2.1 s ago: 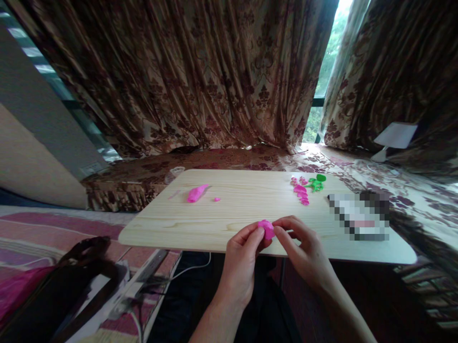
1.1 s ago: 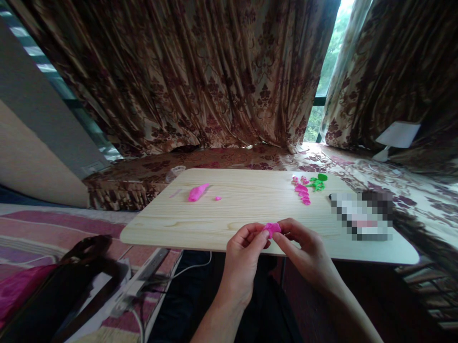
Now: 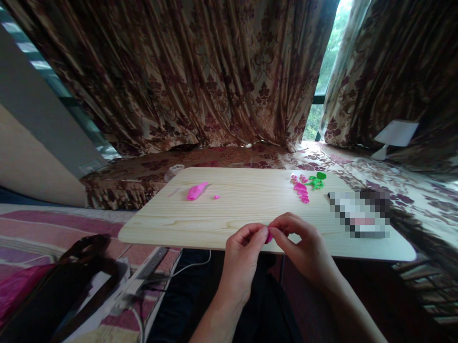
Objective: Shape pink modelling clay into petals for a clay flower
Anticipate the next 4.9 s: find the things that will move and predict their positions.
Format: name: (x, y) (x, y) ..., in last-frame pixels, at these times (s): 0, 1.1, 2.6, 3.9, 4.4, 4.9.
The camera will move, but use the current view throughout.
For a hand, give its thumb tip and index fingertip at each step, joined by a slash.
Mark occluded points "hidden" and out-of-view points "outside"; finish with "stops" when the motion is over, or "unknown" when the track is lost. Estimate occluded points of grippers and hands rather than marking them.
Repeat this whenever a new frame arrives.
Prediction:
left hand: (266, 229)/(271, 231) (275, 233)/(275, 232) (271, 231)/(274, 231) (271, 233)/(273, 232) (278, 233)/(279, 229) (276, 233)/(277, 232)

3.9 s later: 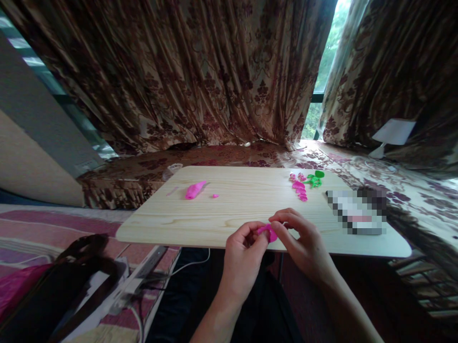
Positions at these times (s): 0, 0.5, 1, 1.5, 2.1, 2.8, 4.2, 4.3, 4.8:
right hand: (277, 224)/(273, 230) (279, 224)/(275, 230) (277, 226)/(274, 229) (282, 219)/(278, 222) (277, 223)/(274, 227) (275, 229)/(273, 234) (278, 222)/(275, 231) (277, 222)/(273, 230) (273, 228)/(271, 235)

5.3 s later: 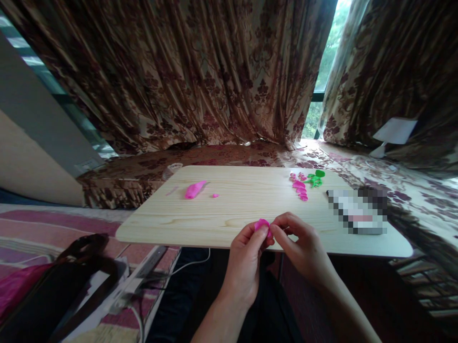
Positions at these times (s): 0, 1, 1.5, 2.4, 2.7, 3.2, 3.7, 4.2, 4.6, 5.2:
pink clay petal: (263, 227) (294, 205) (289, 203) (307, 204) stops
small pink clay piece: (215, 195) (215, 195) (215, 195) (215, 195) (215, 195) (215, 195) (213, 197) (269, 212) (268, 216) (266, 224)
left hand: (266, 226)/(269, 229) (298, 199)/(301, 200) (294, 196)/(297, 196) (298, 200)/(301, 200) (307, 205)/(311, 204) (285, 198)/(287, 193) (212, 193)/(213, 190) (273, 210)/(273, 209) (271, 218)/(273, 215) (265, 221)/(270, 220)
right hand: (275, 228)/(272, 234) (302, 197)/(300, 199) (296, 196)/(296, 199) (313, 197)/(310, 201) (318, 198)/(312, 194) (322, 201)/(308, 196) (286, 213)/(280, 209) (276, 212)/(271, 210) (279, 223)/(270, 219) (274, 226)/(270, 220)

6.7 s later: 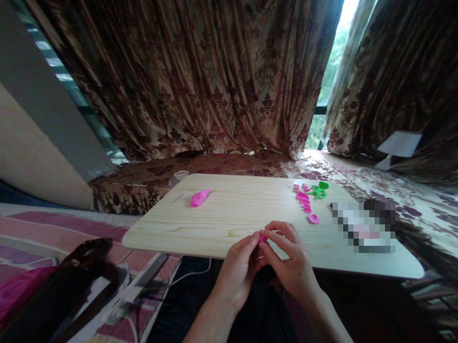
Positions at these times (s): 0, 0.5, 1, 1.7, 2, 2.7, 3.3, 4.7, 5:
small pink clay piece: (263, 236) hidden hidden hidden hidden (231, 256) (233, 256) hidden hidden
left hand: (258, 235)/(264, 236) (237, 223)/(258, 217) (230, 225)/(253, 215) (220, 224)/(244, 211) (221, 223)/(246, 212) (221, 225)/(243, 214) (231, 229)/(250, 220) unknown
right hand: (266, 242)/(260, 232) (248, 261)/(237, 249) (244, 268)/(230, 246) (234, 282)/(223, 252) (232, 281)/(223, 250) (237, 283)/(226, 253) (236, 281)/(224, 253) (224, 283)/(220, 244) (226, 284)/(220, 246)

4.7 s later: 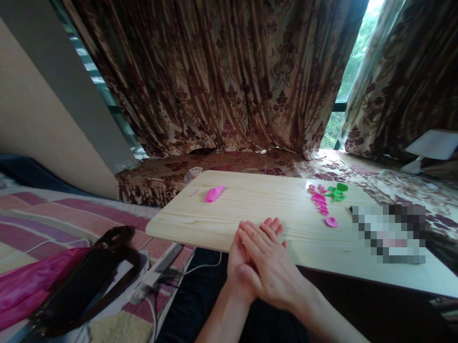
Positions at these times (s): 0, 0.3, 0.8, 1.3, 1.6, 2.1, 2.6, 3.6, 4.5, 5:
small pink clay piece: hidden hidden (267, 247) (282, 235) (282, 235) stops
right hand: (244, 278)/(239, 239) (245, 279)/(239, 241) (275, 252)/(264, 243) (290, 241)/(283, 232) (289, 241)/(282, 232) (292, 239)/(283, 232) (287, 237)/(283, 237) (290, 236)/(280, 230) (291, 237)/(284, 237) (290, 238)/(284, 238)

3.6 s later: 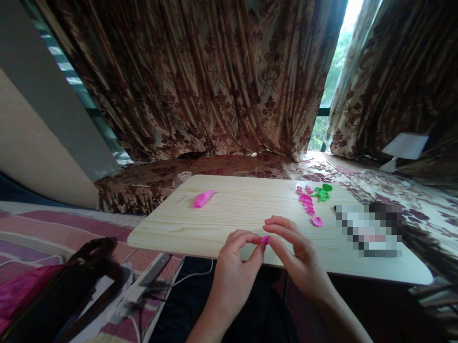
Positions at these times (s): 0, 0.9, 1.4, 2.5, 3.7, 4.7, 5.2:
left hand: (263, 244)/(265, 245) (267, 245)/(270, 246) (267, 246)/(270, 245) (266, 245)/(269, 246) (270, 250)/(273, 251) (271, 248)/(275, 249) (272, 250)/(275, 247)
right hand: (273, 238)/(263, 233) (274, 239)/(268, 239) (273, 240)/(268, 240) (276, 239)/(271, 236) (278, 241)/(270, 235) (278, 242)/(273, 241) (278, 243)/(274, 245)

